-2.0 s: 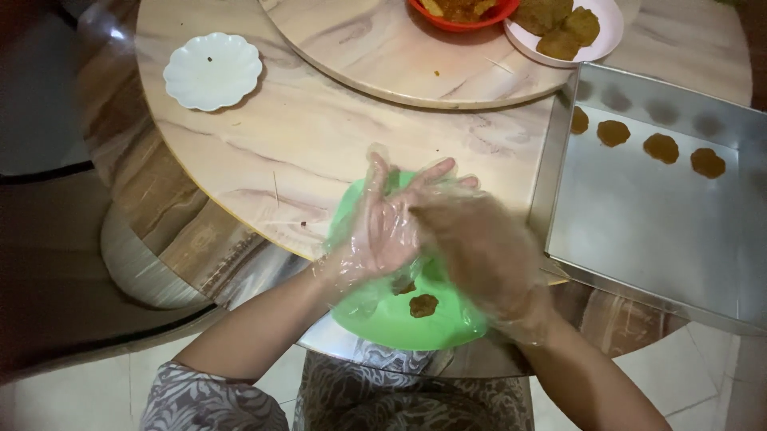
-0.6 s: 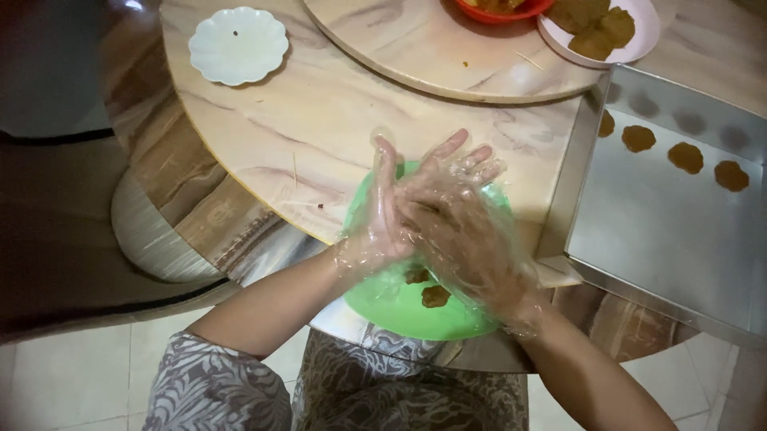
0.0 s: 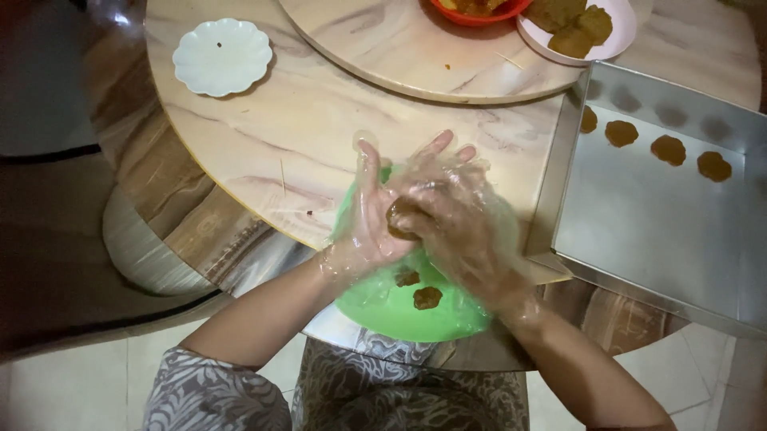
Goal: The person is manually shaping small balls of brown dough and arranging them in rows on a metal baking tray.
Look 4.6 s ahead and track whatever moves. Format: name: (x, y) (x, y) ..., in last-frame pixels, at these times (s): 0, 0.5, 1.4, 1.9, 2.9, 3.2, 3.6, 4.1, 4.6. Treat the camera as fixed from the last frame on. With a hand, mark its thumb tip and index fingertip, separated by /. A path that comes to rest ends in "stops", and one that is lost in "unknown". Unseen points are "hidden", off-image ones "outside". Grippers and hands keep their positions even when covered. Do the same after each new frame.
brown dough piece: (404, 219) (425, 224) (395, 210) (380, 211) (388, 219) (389, 210) (390, 219) (399, 224) (395, 209)
left hand: (362, 138)/(451, 135) (386, 153)/(453, 159) (347, 126)/(433, 120) (329, 121)/(426, 108) (340, 131)/(431, 122) (336, 129)/(427, 116) (347, 128)/(436, 123) (347, 132)/(430, 123) (331, 135)/(423, 113)
right hand: (389, 252)/(395, 207) (392, 241)/(412, 223) (424, 219)/(402, 174) (399, 248)/(378, 204) (415, 232)/(379, 193) (388, 268)/(354, 232) (399, 226)/(384, 204) (368, 222)/(375, 214) (412, 195)/(418, 169)

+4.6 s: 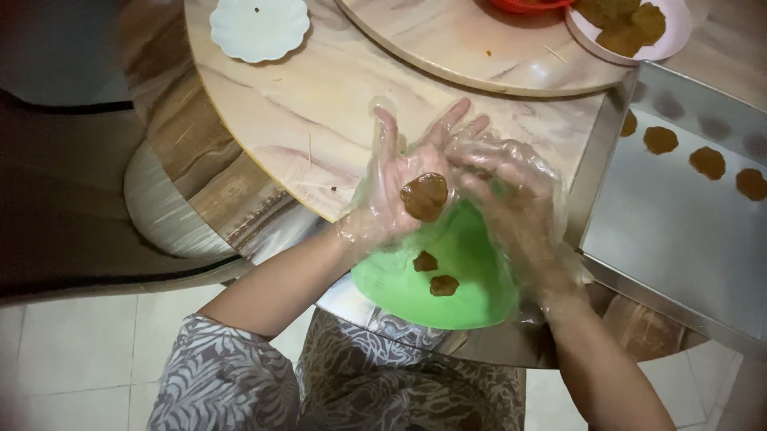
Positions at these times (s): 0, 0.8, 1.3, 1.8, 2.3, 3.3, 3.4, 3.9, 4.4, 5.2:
brown dough piece: (424, 196) (441, 213) (429, 186) (432, 199) (702, 133) (660, 149) (651, 148) (627, 158) (618, 162) (617, 159)
left hand: (367, 115)/(464, 100) (401, 124)/(472, 126) (383, 114)/(475, 114) (388, 123)/(473, 120) (348, 83)/(422, 66) (349, 86)/(421, 81) (346, 82)/(416, 75) (366, 80)/(423, 73) (351, 84)/(412, 74) (367, 79)/(417, 71)
right hand: (451, 181)/(459, 156) (426, 221)/(441, 198) (451, 191)/(460, 171) (429, 203)/(436, 182) (749, 121)/outside (670, 132)/(660, 141) (660, 133)/(652, 133) (643, 143)/(635, 144) (626, 142)/(631, 146) (638, 173)/(627, 140)

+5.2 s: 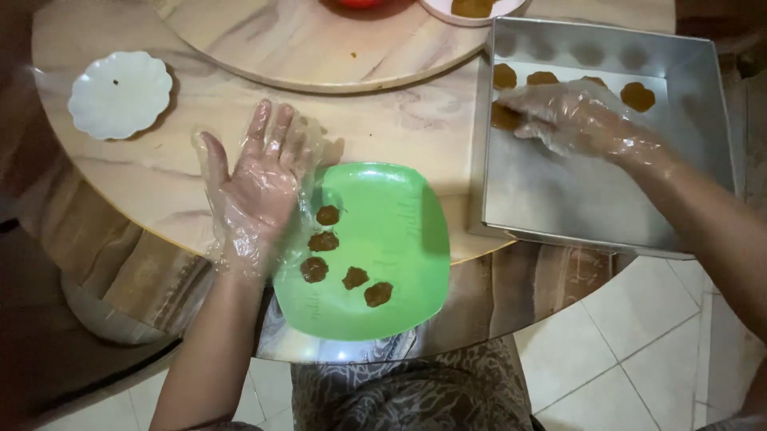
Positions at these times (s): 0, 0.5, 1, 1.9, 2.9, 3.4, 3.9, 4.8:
brown dough piece: (327, 215) (327, 215) (327, 215) hidden (342, 201) (362, 212) hidden hidden
left hand: (201, 134)/(264, 103) (206, 133)/(264, 104) (204, 135)/(263, 107) (137, 87)/(220, 48) (274, 136)/(364, 119) (288, 141)/(372, 126) (314, 154)/(387, 137) (313, 158)/(381, 142)
right hand: (520, 127)/(502, 99) (495, 132)/(486, 109) (500, 108)/(488, 104) (348, 214)/(300, 218) (345, 233)/(339, 209) (362, 228)/(354, 213) (350, 208)/(349, 200) (354, 218)/(339, 208)

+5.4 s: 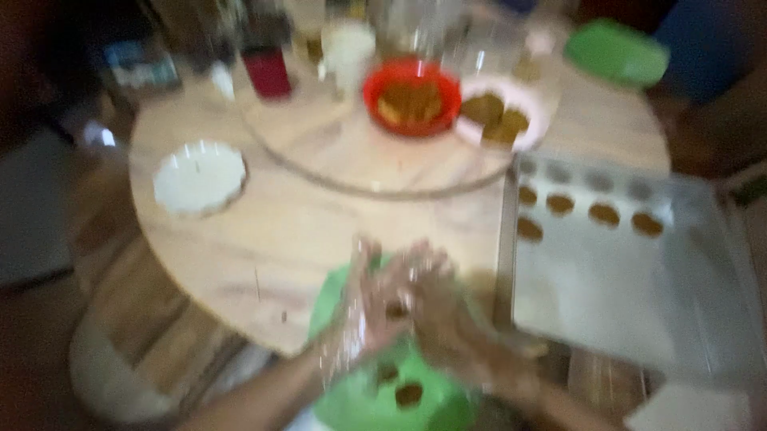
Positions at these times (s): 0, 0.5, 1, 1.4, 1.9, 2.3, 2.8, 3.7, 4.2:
brown dough piece: (397, 309) (400, 315) (404, 323) (400, 320) (395, 317) (393, 313) (391, 308) (402, 315) (392, 318)
left hand: (366, 234)/(408, 240) (361, 245)/(433, 247) (368, 247)/(438, 253) (379, 247)/(454, 258) (374, 240)/(440, 243) (374, 246)/(441, 250) (346, 235)/(426, 229) (377, 242)/(439, 250) (359, 239)/(435, 241)
right hand: (493, 323)/(498, 329) (426, 307)/(403, 315) (409, 307)/(394, 307) (421, 313)/(396, 296) (414, 303)/(397, 290) (417, 291)/(396, 284) (424, 305)/(409, 296) (389, 300)/(384, 291) (463, 296)/(462, 259)

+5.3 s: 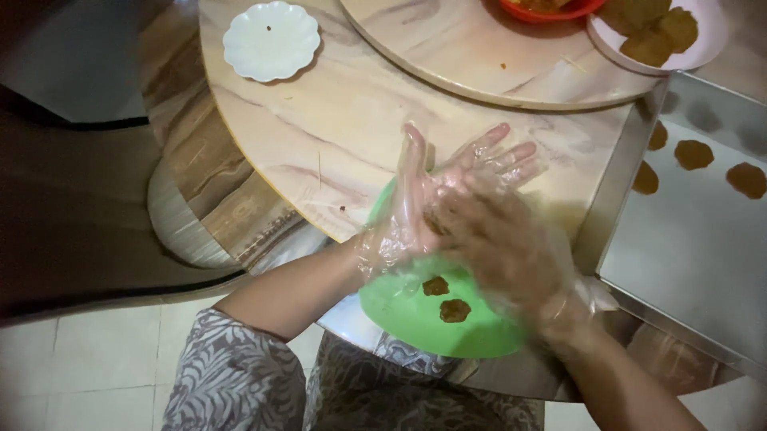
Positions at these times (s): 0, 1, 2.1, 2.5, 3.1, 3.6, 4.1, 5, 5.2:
brown dough piece: (436, 219) (435, 212) (441, 210) (443, 210) (444, 193) (456, 215) (468, 237) hidden hidden
left hand: (404, 124)/(504, 129) (403, 119)/(498, 121) (439, 141)/(514, 159) (412, 121)/(506, 126) (409, 115)/(512, 118) (426, 117)/(524, 122) (461, 138)/(541, 159) (444, 133)/(533, 150) (434, 137)/(524, 147)
right hand: (477, 214)/(463, 193) (463, 224)/(435, 197) (481, 216)/(478, 216) (464, 245)/(448, 209) (428, 273)/(421, 217) (435, 271)/(439, 211) (473, 217)/(464, 201) (446, 256)/(444, 226) (441, 258)/(440, 212)

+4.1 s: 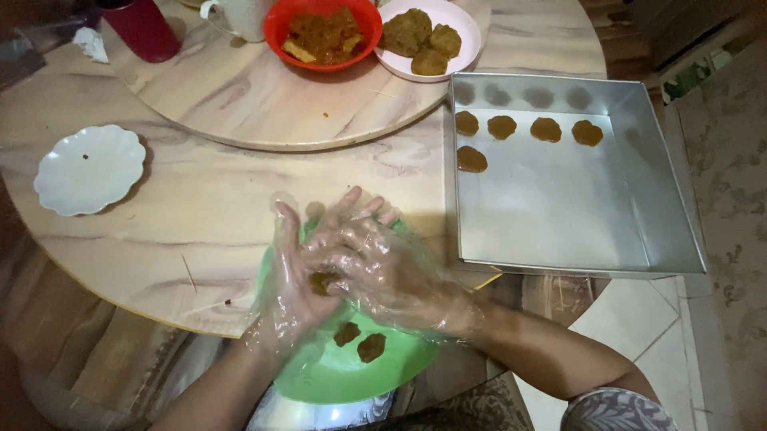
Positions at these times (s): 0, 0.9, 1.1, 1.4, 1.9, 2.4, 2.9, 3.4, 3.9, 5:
left hand: (272, 202)/(359, 187) (257, 203)/(348, 183) (260, 205)/(343, 182) (260, 203)/(345, 184) (261, 202)/(343, 183) (263, 201)/(346, 183) (291, 205)/(371, 202) (292, 212)/(336, 214) (256, 205)/(334, 185) (254, 201)/(339, 178)
right hand: (324, 261)/(304, 253) (319, 305)/(297, 283) (314, 309)/(293, 269) (310, 337)/(293, 270) (309, 340)/(292, 268) (311, 345)/(291, 265) (317, 276)/(313, 255) (341, 272)/(329, 265) (303, 315)/(284, 257) (313, 330)/(291, 262)

